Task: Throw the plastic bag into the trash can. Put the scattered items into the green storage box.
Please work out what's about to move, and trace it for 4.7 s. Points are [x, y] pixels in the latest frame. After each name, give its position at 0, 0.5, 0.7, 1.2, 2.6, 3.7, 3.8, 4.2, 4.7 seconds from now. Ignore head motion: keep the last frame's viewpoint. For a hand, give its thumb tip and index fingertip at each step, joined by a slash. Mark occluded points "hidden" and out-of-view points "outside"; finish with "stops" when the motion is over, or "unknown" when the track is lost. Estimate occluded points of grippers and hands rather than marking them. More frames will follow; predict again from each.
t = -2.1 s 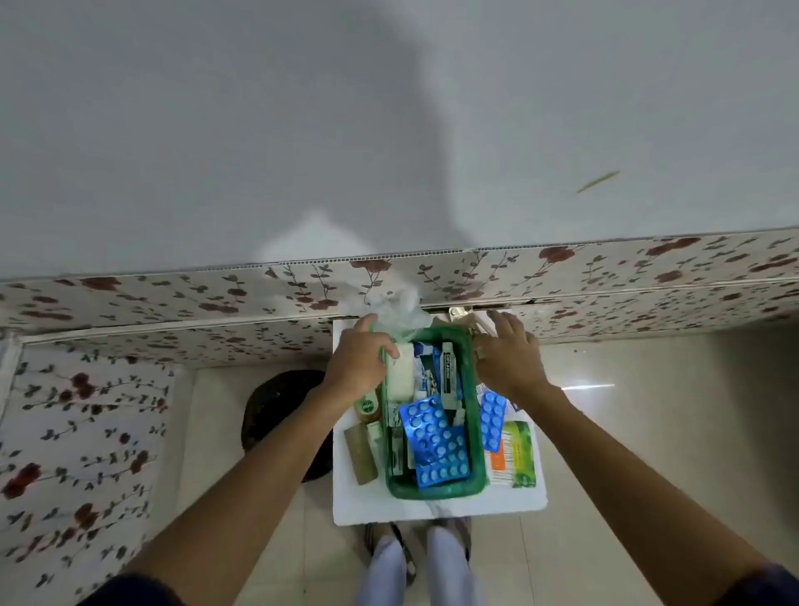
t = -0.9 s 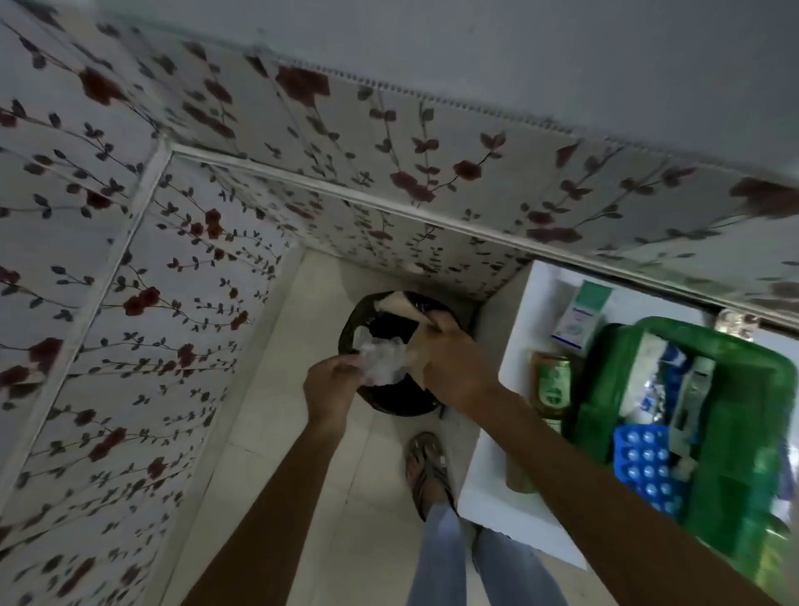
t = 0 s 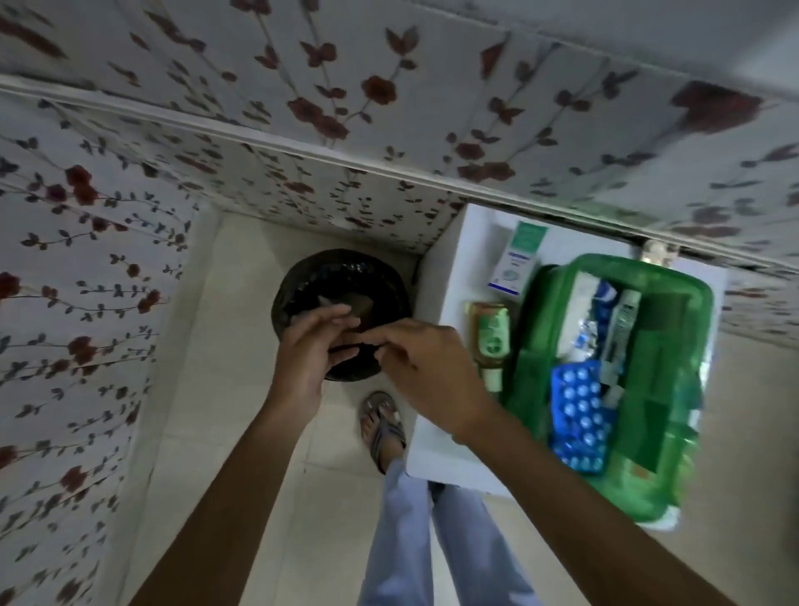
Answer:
green cotton swab pack: [681, 476] [681, 476] [681, 476] [665, 458] [601, 434] [631, 463] stops
brown bandage roll: [478, 418] [478, 418] [478, 418] [485, 403] [733, 449] outside stops
blue pill blister strip: [695, 430] [695, 430] [695, 430] [695, 430] [695, 430] [649, 393] [651, 398] [759, 408] [610, 328]
left hand: [341, 320]/[351, 309] [477, 353]/[484, 339] [551, 372]/[576, 365] [494, 408]/[453, 390] [586, 377]/[556, 340] [589, 418]/[585, 396] [590, 421]/[582, 396] [597, 343]/[603, 324] [608, 369]/[600, 338]
right hand: [387, 345]/[358, 335] [789, 401]/[773, 381] [750, 444]/[727, 423] [641, 460]/[683, 457] [607, 479]/[556, 453] [645, 409]/[669, 399] [656, 414]/[659, 408] [755, 405]/[734, 397] [722, 377]/[737, 359]

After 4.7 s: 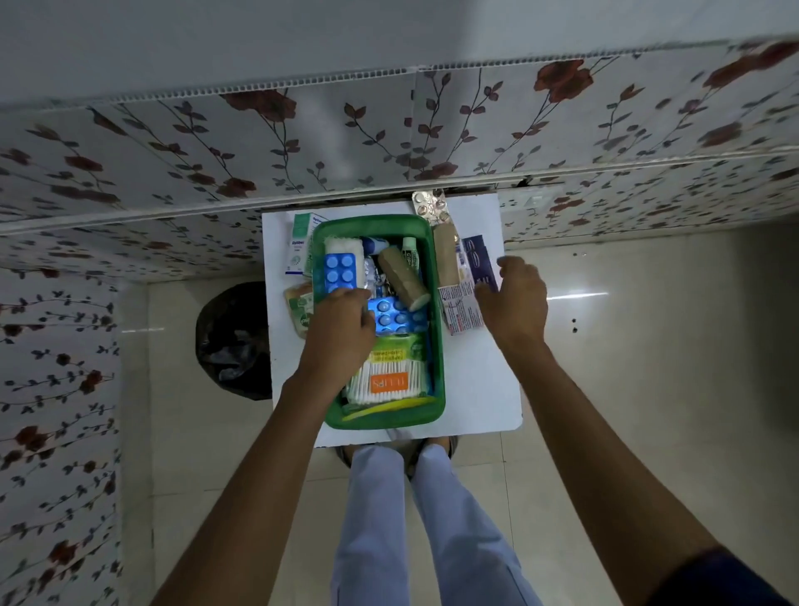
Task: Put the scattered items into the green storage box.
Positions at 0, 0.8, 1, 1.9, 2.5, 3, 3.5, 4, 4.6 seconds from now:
tan bandage roll: [446, 254] [446, 254] [451, 253] [477, 250] [449, 285] [339, 358] stops
blue pill blister strip: [340, 275] [342, 259] hidden hidden [310, 278] [310, 278] [310, 278] [310, 278] hidden
white and navy dressing packet: [467, 285] [509, 285] [442, 267] [384, 276] [377, 271] [358, 264] stops
silver pill blister pack: [431, 207] [431, 207] [431, 207] [431, 207] [431, 207] [431, 207] [433, 207] [383, 302] [334, 270]
white and green medicine carton: [302, 242] [302, 242] [302, 242] [302, 242] [302, 242] [302, 242] [305, 241] [279, 263] [273, 266]
left hand: [366, 307]/[369, 285] [352, 278]/[363, 263] [366, 262]/[375, 258] [380, 273]/[350, 227] [348, 304]/[373, 262] [283, 299]/[288, 274] [306, 269]/[301, 261] [301, 290]/[277, 274] [295, 293]/[271, 279]
right hand: [483, 282]/[499, 264] [526, 288]/[535, 272] [465, 257]/[457, 228] [462, 254]/[499, 205] [433, 292]/[461, 228] [359, 312]/[359, 275] [444, 225]/[457, 211] [395, 308]/[409, 271] [351, 282]/[343, 264]

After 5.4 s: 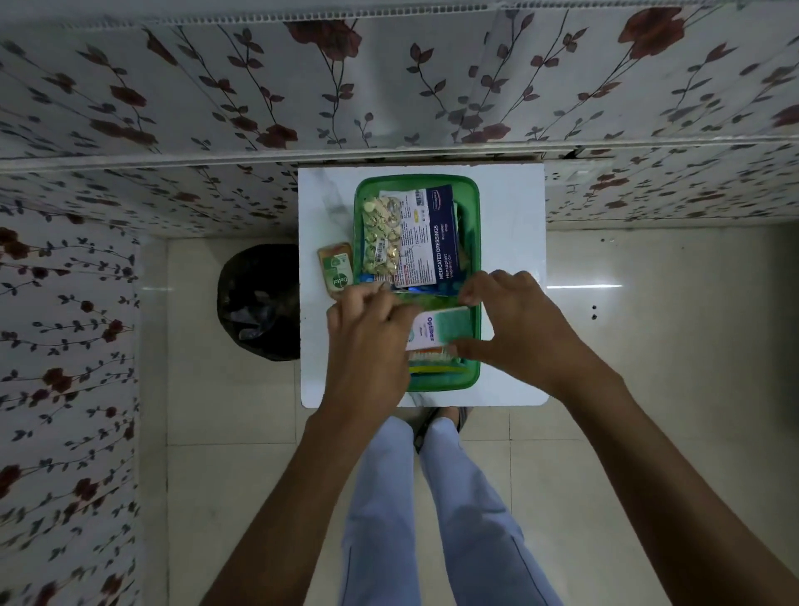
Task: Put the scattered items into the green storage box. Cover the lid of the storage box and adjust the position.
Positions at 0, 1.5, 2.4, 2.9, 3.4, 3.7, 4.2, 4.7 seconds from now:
white and green medicine carton: [437, 329] [431, 365] [431, 365] [431, 365] [431, 365] [431, 365] hidden hidden
small antiseptic bottle: [337, 270] [314, 274] [396, 242] [395, 257] [395, 257] [395, 257] hidden hidden
green storage box: [417, 282] [417, 282] [417, 282] [418, 285] [353, 255] [390, 273] stops
green lid with yellow label: hidden hidden hidden hidden [450, 279] [436, 221] [411, 268] [390, 267]
left hand: [398, 357]/[412, 311] [316, 253]/[292, 243] [378, 299]/[362, 234] [358, 260]/[351, 259] [288, 242]/[291, 246] [334, 261]/[335, 260] [335, 238]/[324, 197] [351, 241]/[330, 197]
right hand: [448, 345]/[460, 295] [463, 259]/[472, 246] [417, 263]/[421, 219] [511, 235]/[509, 214] [473, 281]/[474, 264] [436, 264]/[466, 232] [399, 278]/[449, 216] [388, 286]/[429, 215]

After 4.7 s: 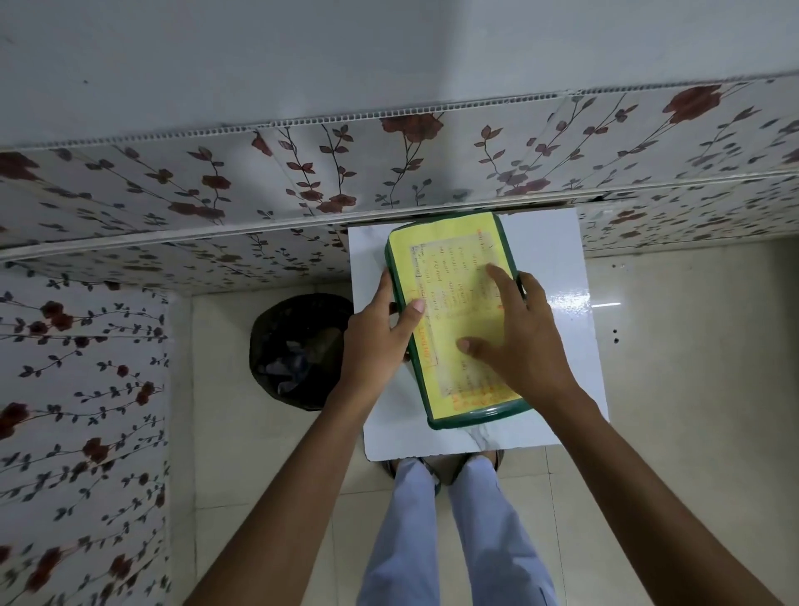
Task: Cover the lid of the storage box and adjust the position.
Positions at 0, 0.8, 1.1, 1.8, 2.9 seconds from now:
left hand: [424, 297]/[396, 256] [424, 316]/[395, 275] [411, 294]/[413, 278] [392, 238]/[397, 240] [459, 385]/[421, 350]
right hand: [458, 335]/[491, 266] [477, 332]/[495, 273] [489, 295]/[508, 254] [483, 200]/[481, 217] [505, 368]/[524, 336]

